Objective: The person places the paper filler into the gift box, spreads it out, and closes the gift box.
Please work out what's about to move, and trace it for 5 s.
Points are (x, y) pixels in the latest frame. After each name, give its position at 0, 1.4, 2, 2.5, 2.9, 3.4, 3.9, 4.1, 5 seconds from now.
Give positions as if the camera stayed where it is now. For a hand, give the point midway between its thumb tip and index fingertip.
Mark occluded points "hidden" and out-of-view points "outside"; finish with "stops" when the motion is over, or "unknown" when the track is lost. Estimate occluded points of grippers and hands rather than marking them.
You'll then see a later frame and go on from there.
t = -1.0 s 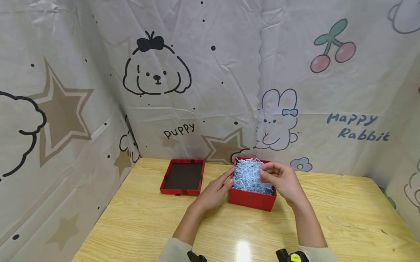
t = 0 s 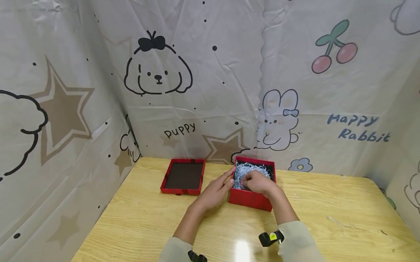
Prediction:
light blue shredded paper filler: (251, 174) (263, 177) stops
red gift box lid with ribbon: (184, 177) (184, 177) (184, 177) (185, 177) (186, 175) (198, 165) (225, 163) (237, 164) (257, 166)
left hand: (234, 172) (173, 161) (163, 178) (165, 179) (166, 177) (177, 167) (202, 165) (213, 167) (231, 169)
right hand: (241, 182) (224, 171) (203, 188) (199, 190) (199, 188) (214, 176) (244, 172) (257, 173) (278, 176)

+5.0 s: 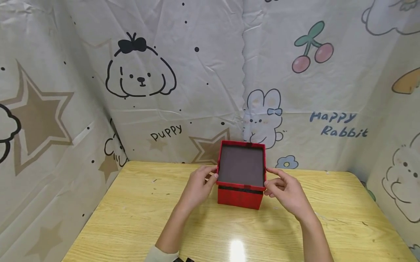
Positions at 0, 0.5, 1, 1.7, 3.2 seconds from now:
red gift box lid with ribbon: (241, 166) (242, 160) (243, 158) (240, 159) (242, 172)
left hand: (218, 169) (218, 165) (219, 164) (219, 161) (227, 178)
right hand: (263, 174) (263, 171) (263, 170) (260, 168) (255, 185)

